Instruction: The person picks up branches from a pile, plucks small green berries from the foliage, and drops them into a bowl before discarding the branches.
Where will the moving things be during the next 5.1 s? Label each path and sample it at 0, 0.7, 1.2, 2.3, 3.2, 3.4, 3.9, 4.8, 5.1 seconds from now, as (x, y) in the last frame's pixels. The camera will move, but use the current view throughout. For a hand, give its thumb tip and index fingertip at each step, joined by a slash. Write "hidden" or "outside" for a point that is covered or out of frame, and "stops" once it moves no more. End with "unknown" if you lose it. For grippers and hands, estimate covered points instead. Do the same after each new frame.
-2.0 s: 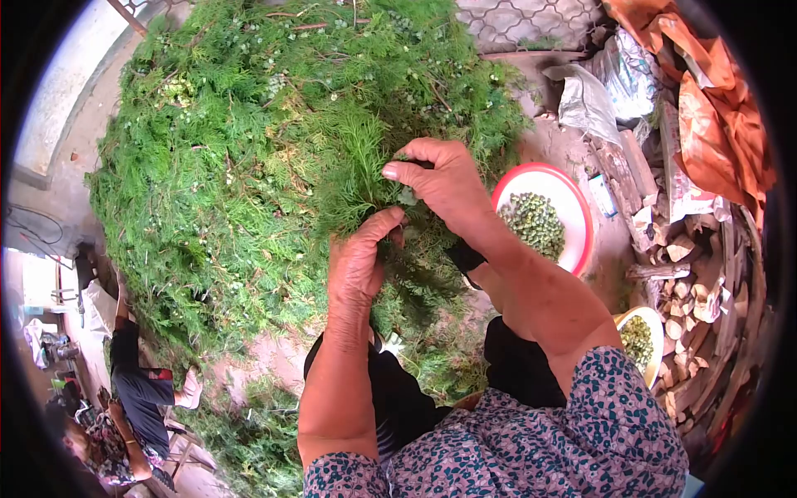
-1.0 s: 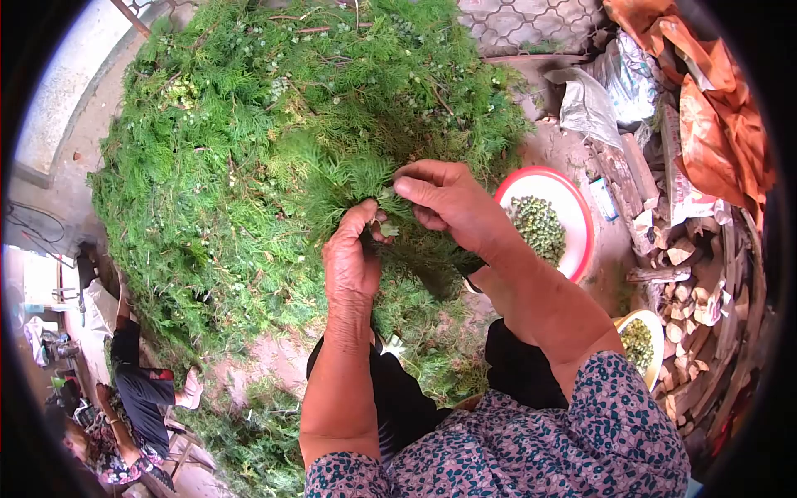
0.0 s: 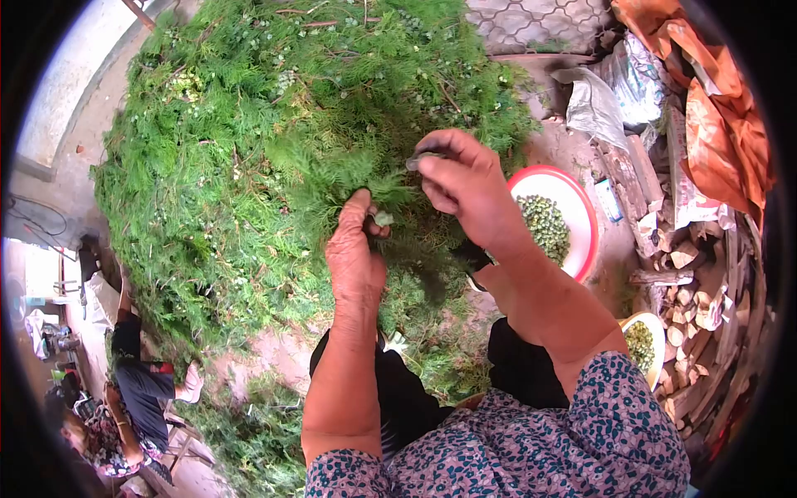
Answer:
leafy cypress branch: (359, 197) (367, 198) (374, 258) (434, 424) (434, 349) (431, 358) (467, 383) (452, 418) (451, 414)
left hand: (363, 192)/(368, 197) (364, 202)/(372, 210) (328, 257)/(354, 249) (357, 418)/(377, 417) (338, 373)/(351, 326) (404, 382)/(411, 359) (460, 395)/(452, 381) (455, 414)/(449, 415) (454, 412)/(447, 418)
right hand: (421, 169)/(420, 159) (421, 193)/(415, 190) (569, 181)/(564, 181) (540, 393)/(529, 360) (470, 384)/(464, 375) (467, 376)/(464, 379) (452, 417)/(450, 408) (472, 405)/(456, 385) (470, 411)/(454, 389)

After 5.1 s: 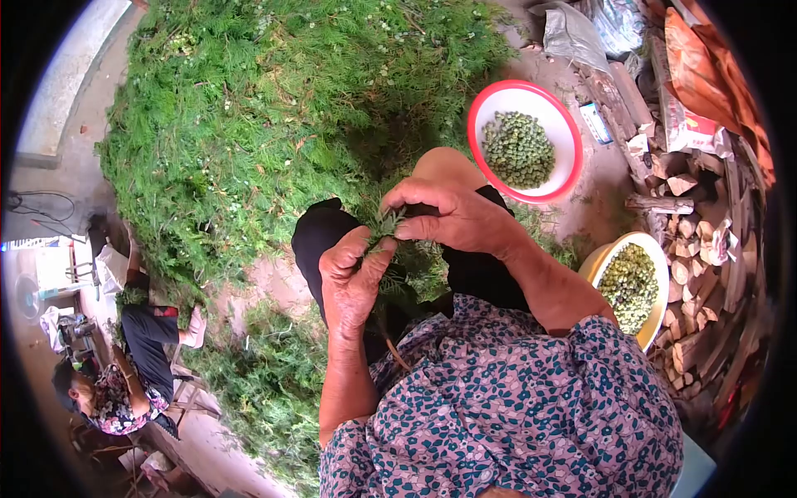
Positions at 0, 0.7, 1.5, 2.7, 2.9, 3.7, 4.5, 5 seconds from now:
leafy cypress branch: (384, 244) (392, 232) (350, 217) (226, 297) (230, 460) hidden hidden hidden
left hand: (389, 245)/(383, 253) (366, 224)/(366, 232) (290, 188)/(304, 191) (234, 353)/(237, 346) (248, 466)/(249, 462) (198, 316)/(201, 304) (245, 131)/(251, 127) (279, 81)/(289, 78)
right hand: (401, 237)/(382, 210) (488, 141)/(491, 128) (392, 295)/(391, 292) (404, 238)/(397, 233) (411, 226)/(404, 221) (451, 193)/(442, 188) (458, 59)/(451, 54) (405, 74)/(404, 66)

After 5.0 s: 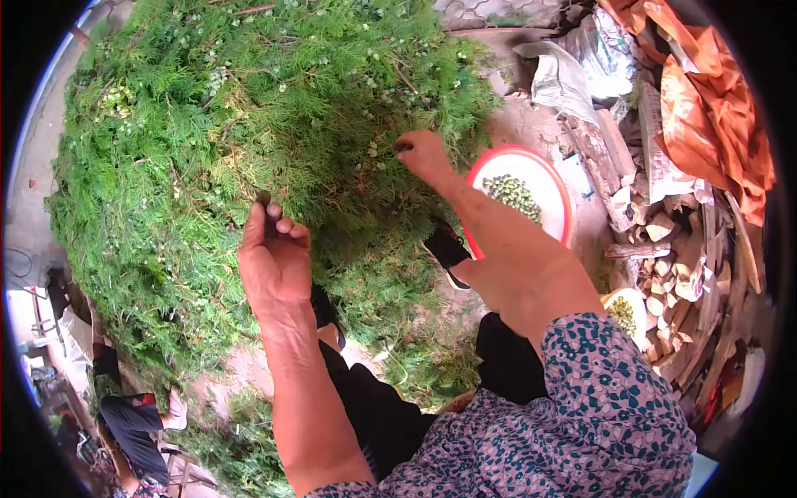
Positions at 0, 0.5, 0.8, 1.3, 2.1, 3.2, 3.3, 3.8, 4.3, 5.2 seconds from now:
right hand: (401, 155)/(399, 144) (380, 146)/(380, 140) (379, 162)/(383, 158) (356, 166)/(359, 162) (345, 196)/(344, 186) (370, 175)/(370, 171) (369, 160)/(369, 164) (418, 135)/(408, 142) (512, 161)/(515, 163) (267, 192)/(264, 185)

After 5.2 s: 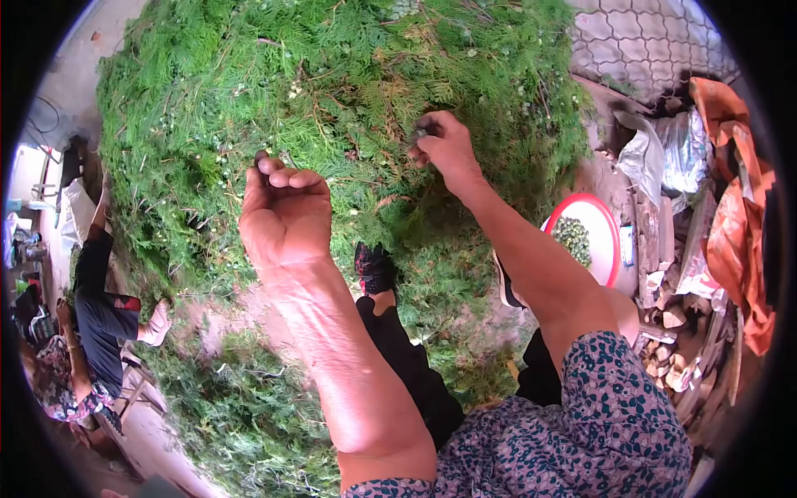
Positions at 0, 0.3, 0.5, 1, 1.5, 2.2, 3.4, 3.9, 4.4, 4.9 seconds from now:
small cypress sprig: hidden hidden hidden hidden hidden (318, 193) (209, 239) (178, 255) (208, 279) (220, 256)
left hand: (250, 171)/(258, 161) (235, 183)/(241, 170) (224, 190)/(229, 177) (218, 193)/(224, 181) unknown
right hand: (418, 138)/(416, 130) (381, 162)/(375, 159) (401, 141)/(393, 137) (394, 148)/(391, 138) (360, 212)/(362, 206) (347, 188)/(353, 184) (346, 267)/(346, 266) (361, 253)/(365, 253) (376, 256)/(377, 255) (352, 278)/(352, 279)

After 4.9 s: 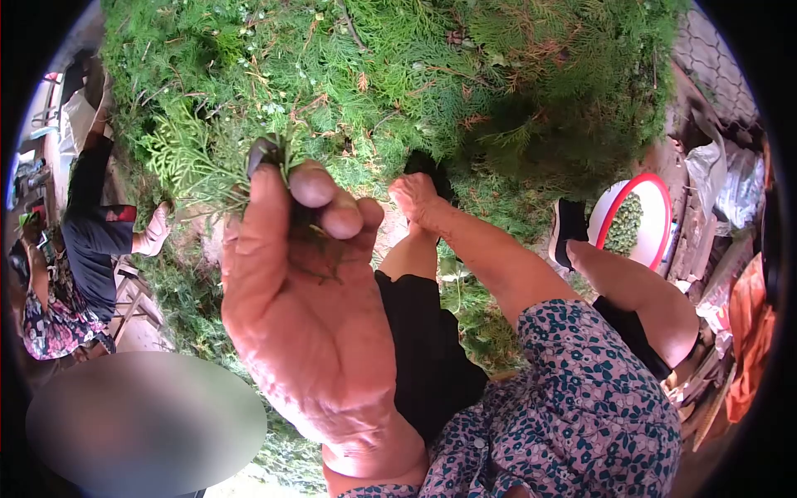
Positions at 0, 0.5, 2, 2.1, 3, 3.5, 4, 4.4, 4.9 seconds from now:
small cypress sprig: (218, 168) (215, 179) (680, 133) (690, 126) (718, 165) stops
handful of small green berries: hidden hidden (730, 209) (729, 209) (718, 198) (724, 192) (729, 187) (727, 192) (735, 199)
left hand: (243, 195)/(272, 195) (243, 202)/(264, 191) (694, 167)/(678, 158) (701, 167)/(683, 154) (718, 204)/(720, 180) (721, 204)/(722, 186) (724, 206)/(722, 185) (717, 206)/(710, 199) (720, 198)/(721, 183)
right hand: (397, 193)/(396, 194) (398, 158)/(406, 154) (762, 189)/(729, 148) (761, 186)/(733, 147) (740, 189)/(722, 137) (732, 197)/(715, 186) (739, 187)/(737, 161) (736, 187)/(734, 165) (732, 212)/(743, 182)

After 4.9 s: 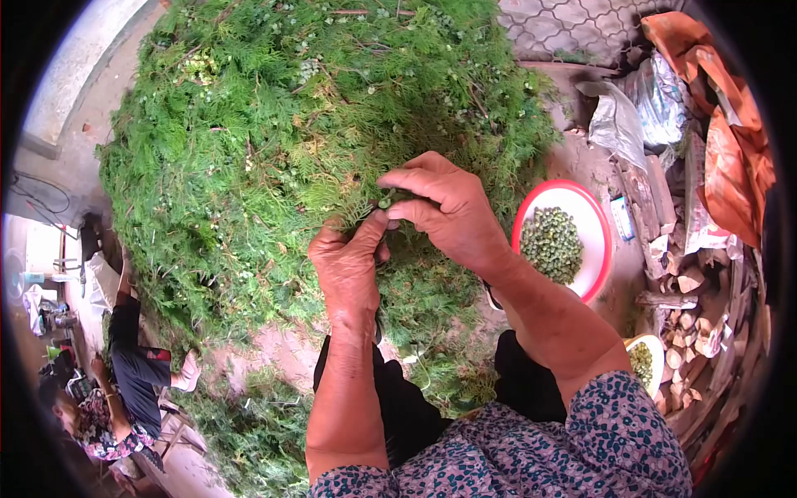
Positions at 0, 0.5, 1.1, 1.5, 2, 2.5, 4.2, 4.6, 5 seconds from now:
small cypress sprig: (346, 205) (347, 217) (351, 215) (379, 242) (353, 221) (357, 216) (214, 394) hidden hidden
handful of small green berries: (387, 200) (401, 201) (393, 190) (398, 194) (405, 198) (394, 219) hidden hidden hidden
left hand: (380, 212)/(376, 203) (380, 216)/(383, 212) (377, 216)/(374, 207) (391, 218)/(383, 210) (370, 212)/(369, 210) (376, 211)/(376, 214) (215, 420)/(214, 412) (366, 214)/(367, 206) (313, 213)/(314, 204)
right hand: (400, 207)/(393, 180) (410, 190)/(402, 193) (403, 190)/(394, 179) (397, 202)/(398, 188) (408, 183)/(398, 190) (395, 214)/(391, 214) (526, 167)/(523, 163) (415, 136)/(412, 136) (271, 96)/(276, 83)

